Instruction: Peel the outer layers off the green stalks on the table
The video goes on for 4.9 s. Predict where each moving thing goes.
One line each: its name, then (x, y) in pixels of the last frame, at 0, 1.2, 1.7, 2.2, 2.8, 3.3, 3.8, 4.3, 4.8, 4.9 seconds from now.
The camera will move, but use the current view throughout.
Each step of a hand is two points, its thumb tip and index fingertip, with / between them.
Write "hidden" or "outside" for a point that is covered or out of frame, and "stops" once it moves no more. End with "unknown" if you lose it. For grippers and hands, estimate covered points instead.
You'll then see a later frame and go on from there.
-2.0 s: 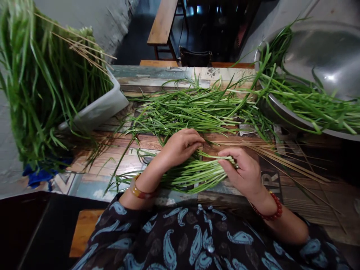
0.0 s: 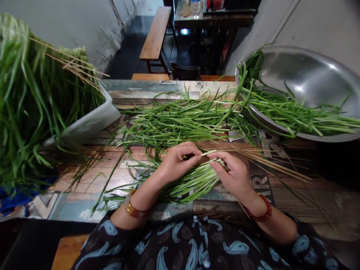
bunch of green stalks on a bamboo skewer: (196, 178) (198, 181) (198, 181) (199, 180) (200, 178) (193, 166) (195, 173) (195, 177) (193, 196) (197, 199)
left hand: (203, 156)/(204, 160) (206, 159)/(209, 160) (206, 160)/(207, 163) (208, 163)/(211, 162) (207, 159)/(204, 162) (208, 144)/(203, 140) (224, 151)/(214, 153) (220, 151)/(206, 155) (220, 173)/(199, 174) (227, 179)/(202, 178)
right hand: (212, 162)/(208, 158) (211, 161)/(209, 160) (210, 162)/(212, 152) (211, 162)/(213, 151) (215, 153)/(211, 151) (222, 153)/(213, 153) (224, 151)/(217, 154) (221, 152)/(219, 159) (211, 165)/(211, 155) (214, 163)/(211, 159)

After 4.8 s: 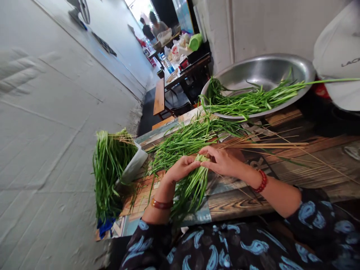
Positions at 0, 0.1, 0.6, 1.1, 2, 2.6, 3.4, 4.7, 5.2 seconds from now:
bunch of green stalks on a bamboo skewer: (195, 186) (198, 187) (197, 180) (200, 174) (198, 173) (202, 170) stops
single green stalk: hidden hidden hidden hidden (198, 147) (202, 150) (203, 151) (203, 151) (205, 153)
left hand: (203, 163)/(197, 171) (209, 166)/(201, 174) (198, 145)/(201, 145) (205, 140)/(204, 143) (198, 149)/(199, 148) (204, 152)/(205, 153) (202, 152)/(203, 154) (201, 153)/(204, 155) (202, 152)/(209, 152)
right hand: (202, 162)/(201, 156) (203, 160)/(202, 158) (206, 157)/(209, 161) (207, 152)/(207, 155) (207, 152)/(206, 154) (207, 153)/(204, 153) (207, 154)/(204, 153) (207, 154)/(207, 149) (208, 152)/(207, 151)

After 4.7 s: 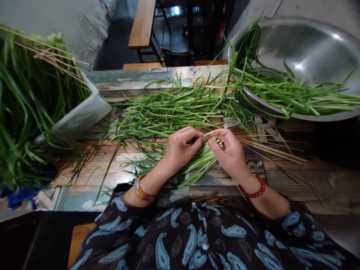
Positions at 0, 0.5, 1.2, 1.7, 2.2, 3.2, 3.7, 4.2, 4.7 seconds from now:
single green stalk: hidden hidden hidden hidden (200, 124) (204, 138) stops
left hand: (202, 137)/(204, 141) (205, 138)/(211, 139) (201, 138)/(204, 138) (204, 125)/(208, 123) (201, 128)/(199, 128) (204, 140)/(204, 142) (203, 140)/(205, 140) (203, 140)/(204, 139) (203, 141)/(206, 142)
right hand: (209, 142)/(210, 135) (212, 141)/(211, 138) (208, 142)/(208, 143) (213, 141)/(211, 143) (213, 140)/(211, 143) (209, 142)/(206, 142) (209, 143)/(205, 143) (210, 142)/(205, 142) (209, 143)/(210, 134)

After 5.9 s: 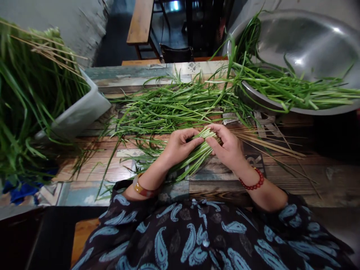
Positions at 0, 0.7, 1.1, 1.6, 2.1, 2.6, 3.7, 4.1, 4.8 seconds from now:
bunch of green stalks on a bamboo skewer: (194, 158) (189, 158) (191, 157) (193, 158) (194, 161) (194, 160) (189, 160) (183, 152) (185, 148)
single green stalk: hidden hidden hidden (203, 128) (202, 135) (200, 132) hidden hidden hidden
left hand: (205, 139)/(203, 144) (197, 131)/(198, 127) (200, 114)/(199, 117) (201, 133)/(198, 134) (198, 137)/(199, 142) (195, 134)/(196, 138) (188, 130)/(191, 133) (177, 124)/(181, 129) (182, 129)/(183, 132)
right hand: (207, 137)/(206, 129) (208, 135)/(205, 136) (207, 134)/(204, 136) (208, 133)/(208, 131) (210, 131)/(206, 136) (226, 120)/(219, 125) (216, 159)/(217, 162) (198, 154)/(203, 154) (196, 137)/(197, 127)

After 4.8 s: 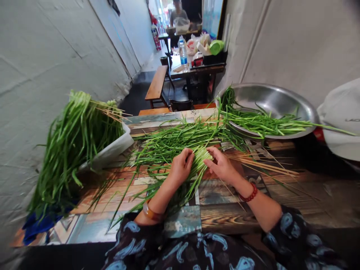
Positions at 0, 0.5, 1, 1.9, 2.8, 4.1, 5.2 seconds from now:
bunch of green stalks on a bamboo skewer: (196, 171) (202, 177) stops
left hand: (193, 156)/(193, 158) (199, 162)/(199, 165) (203, 157)/(206, 157) (206, 158)/(208, 154) (203, 156)/(203, 159) (206, 157)/(205, 159) (205, 157)/(206, 160)
right hand: (204, 161)/(204, 154) (209, 157)/(207, 157) stops

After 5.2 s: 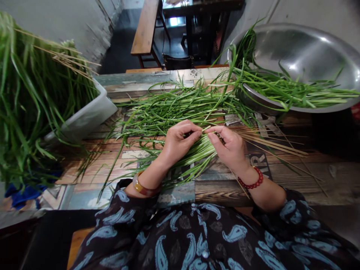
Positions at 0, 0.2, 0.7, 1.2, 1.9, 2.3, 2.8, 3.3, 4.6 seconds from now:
bunch of green stalks on a bamboo skewer: (197, 154) (197, 155) (194, 156) (194, 159) (196, 159) (182, 146) (184, 155) (193, 155) (192, 159)
left hand: (203, 132)/(204, 135) (202, 132)/(203, 136) (202, 134)/(206, 135) (205, 139)/(206, 141) (208, 138)/(202, 144) (191, 119)/(190, 123) (197, 124)/(194, 126) (203, 130)/(199, 130) (202, 132)/(200, 135)
right hand: (210, 134)/(206, 134) (209, 134)/(208, 132) (208, 135)/(208, 131) (214, 130)/(207, 128) (214, 126)/(206, 134) (208, 131)/(207, 139) (212, 127)/(202, 129) (207, 134)/(206, 132) (207, 137)/(205, 134)

